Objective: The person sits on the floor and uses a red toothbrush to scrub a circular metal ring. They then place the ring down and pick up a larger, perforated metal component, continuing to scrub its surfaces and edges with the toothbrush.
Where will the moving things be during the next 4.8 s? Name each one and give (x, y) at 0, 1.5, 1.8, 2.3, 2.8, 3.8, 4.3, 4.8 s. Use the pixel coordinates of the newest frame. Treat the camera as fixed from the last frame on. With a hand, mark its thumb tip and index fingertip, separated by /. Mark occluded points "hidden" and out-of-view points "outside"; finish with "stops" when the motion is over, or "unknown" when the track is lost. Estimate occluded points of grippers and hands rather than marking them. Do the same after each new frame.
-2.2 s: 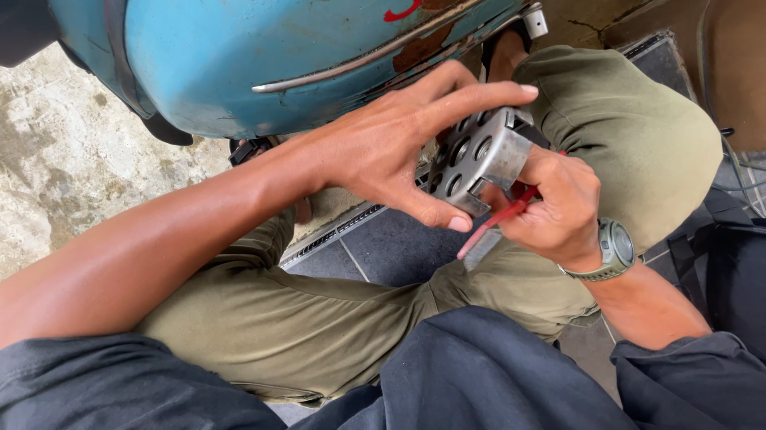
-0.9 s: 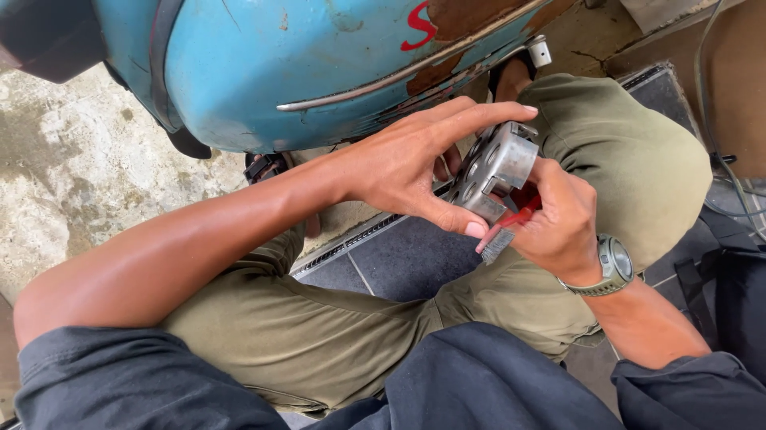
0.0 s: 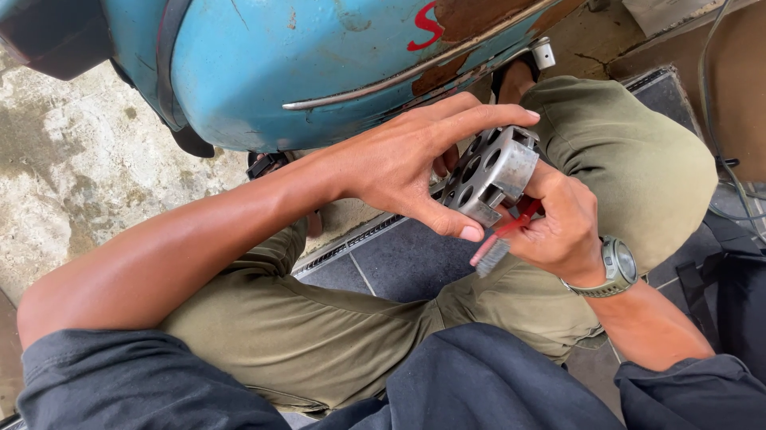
perforated metal clutch basket: (493, 174) (498, 132) (566, 130) (606, 138) (540, 139) (441, 126) (415, 95) (428, 95)
red toothbrush: (515, 225) (754, 217) (762, 208) (586, 207) (730, 146) (509, 64) (473, 83) (484, 77)
round metal plate with hub: hidden (722, 127) (700, 180) (578, 193) (616, 202) hidden hidden hidden
left hand: (474, 235)/(526, 116) (485, 170)/(526, 62) (561, 139)/(582, 77) (613, 115)/(596, 95) (519, 98)/(544, 102) (378, 67)/(472, 85) (344, 44)/(443, 50) (358, 38)/(459, 46)
right hand: (486, 205)/(517, 169) (709, 162)/(742, 133) (739, 180)/(741, 191) (583, 203)/(599, 203) (706, 141)/(725, 118) (550, 36)/(537, 33) (510, 44)/(511, 46) (521, 44)/(511, 48)

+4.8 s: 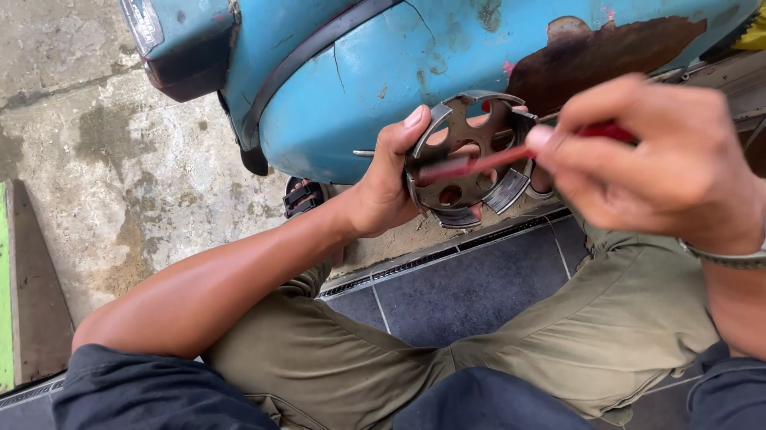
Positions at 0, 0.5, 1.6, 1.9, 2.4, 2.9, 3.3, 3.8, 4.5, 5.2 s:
perforated metal clutch basket: (470, 159) (472, 144) (487, 124) (479, 120) (473, 110) (483, 113) (480, 110) (475, 108) (462, 101) (457, 102)
red toothbrush: (522, 152) (535, 125) (561, 127) (555, 123) (569, 103) (569, 106) (584, 102) (571, 102) (578, 95) (590, 82)
left hand: (419, 109)/(501, 118) (416, 97)/(494, 93) (417, 81)/(506, 99) (411, 84)/(492, 96) (399, 87)/(468, 97) (405, 99)/(479, 104) (407, 95)/(479, 93) (398, 87)/(478, 90) (381, 82)/(459, 77) (376, 76)/(459, 85)
right hand: (558, 129)/(549, 133) (578, 100)/(556, 116) (595, 107)/(586, 105) (577, 110)/(595, 90) (586, 85)/(603, 75) (582, 99)/(605, 85) (605, 92)/(626, 69) (589, 90)/(613, 77) (597, 82)/(626, 66) (612, 72)/(645, 47)

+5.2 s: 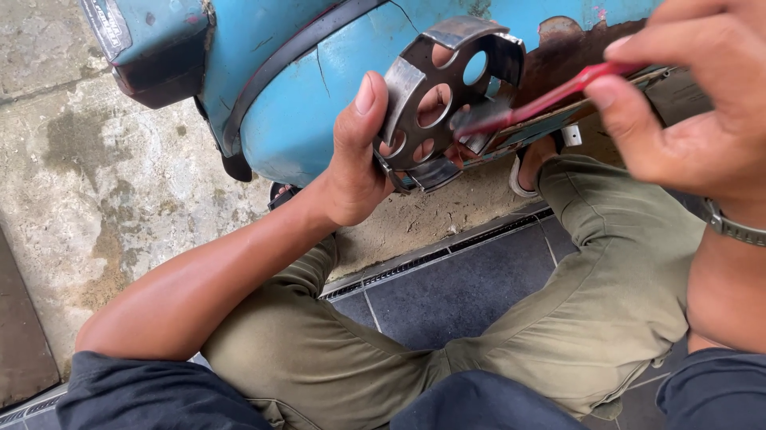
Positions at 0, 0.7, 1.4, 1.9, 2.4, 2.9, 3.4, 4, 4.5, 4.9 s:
perforated metal clutch basket: (448, 104) (444, 107) (435, 105) (434, 107) (448, 120) (452, 123) (452, 123) (450, 122) (449, 122) (443, 121)
red toothbrush: (574, 84) (564, 90) (572, 77) (562, 63) (539, 70) (552, 52) (540, 70) (543, 70) (542, 75) (534, 88)
left hand: (366, 79)/(449, 87) (359, 69)/(451, 51) (346, 58)/(447, 40) (353, 57)/(461, 48) (375, 66)/(490, 73) (380, 71)/(494, 60) (379, 69)/(495, 72) (375, 68)/(491, 66) (372, 70)/(484, 66) (364, 66)/(481, 65)
right hand: (594, 74)/(626, 50) (582, 79)/(609, 59) (599, 62)/(627, 37) (591, 52)/(617, 30) (567, 50)/(590, 43) (585, 44)/(609, 26) (568, 55)/(591, 46) (564, 63)/(589, 50) stops

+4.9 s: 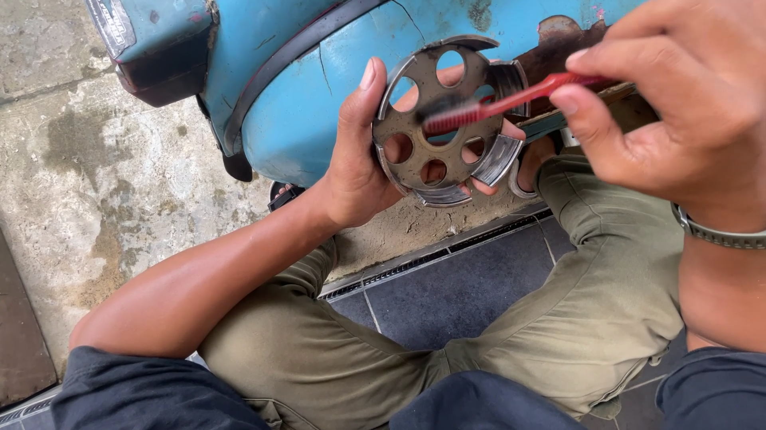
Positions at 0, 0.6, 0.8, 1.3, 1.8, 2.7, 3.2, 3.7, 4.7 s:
red toothbrush: (539, 90) (532, 95) (525, 100) (516, 105) (519, 99) (527, 86) (527, 86) (535, 78) (526, 98)
left hand: (370, 64)/(486, 65) (369, 64)/(479, 59) (370, 65)/(474, 65) (379, 68)/(479, 68) (381, 68)/(488, 73) (378, 71)/(480, 70) (378, 73)/(482, 73) stops
right hand: (569, 67)/(592, 55) (553, 75)/(578, 67) (543, 65)/(570, 63) (530, 77)/(561, 70) (529, 88)/(555, 76) (548, 74)/(574, 61) (550, 74)/(577, 62) (555, 65)/(582, 53) (541, 75)/(571, 71)

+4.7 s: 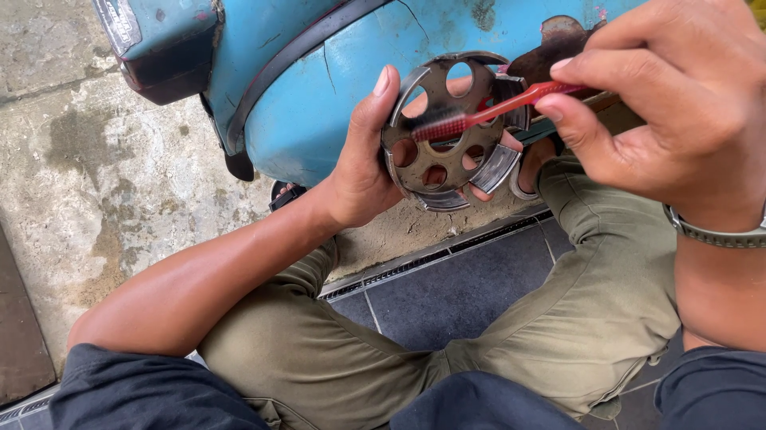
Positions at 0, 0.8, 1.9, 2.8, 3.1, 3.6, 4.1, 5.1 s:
red toothbrush: (529, 96) (533, 81) (539, 73) (549, 96) (553, 93) (552, 98) (542, 111) (549, 108)
left hand: (383, 73)/(491, 75) (384, 70)/(494, 82) (390, 73)/(491, 75) (419, 106)/(449, 72) (422, 111)/(447, 75) (423, 122)/(445, 71) (451, 158)/(474, 70) (427, 137)/(473, 56)
right hand: (544, 73)/(575, 69) (546, 69)/(575, 56) (558, 57)/(588, 52) (576, 80)/(603, 85) (575, 77)/(597, 77) (574, 87)/(594, 83) (557, 109)/(573, 100) (551, 111)/(567, 102)

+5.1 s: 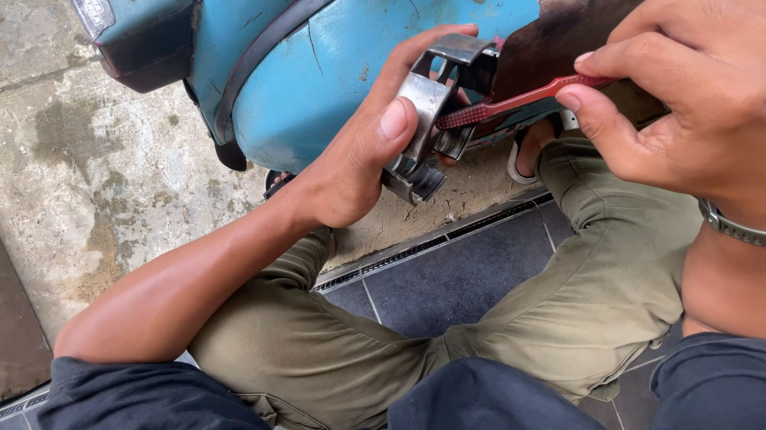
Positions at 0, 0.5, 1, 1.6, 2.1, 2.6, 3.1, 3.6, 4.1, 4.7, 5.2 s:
perforated metal clutch basket: (438, 116) (445, 124) (456, 128) (463, 135) (463, 140) (451, 127) (444, 121) (452, 125) (460, 129) (448, 120) (449, 121)
red toothbrush: (548, 91) (567, 97) (540, 105) (565, 108) (543, 126) (561, 109) (551, 108) (542, 109) (560, 96) (552, 105) (553, 95)
left hand: (417, 124)/(466, 36) (431, 140)/(468, 32) (445, 158)/(468, 42) (449, 173)/(473, 53) (452, 174)/(479, 61) (438, 150)/(464, 43) (431, 142)/(462, 36) (440, 152)/(463, 42) (449, 172)/(470, 44) (441, 160)/(456, 33) (439, 161)/(460, 34)
right hand: (550, 94)/(567, 84) (578, 99)/(596, 82) (555, 104)/(569, 93) (581, 111)/(598, 101) (560, 118)/(577, 117) (583, 96)/(593, 97) (561, 105)/(582, 91) (553, 103)/(578, 103) (576, 104)/(599, 95) (563, 101)/(583, 94) (565, 92)/(582, 82)

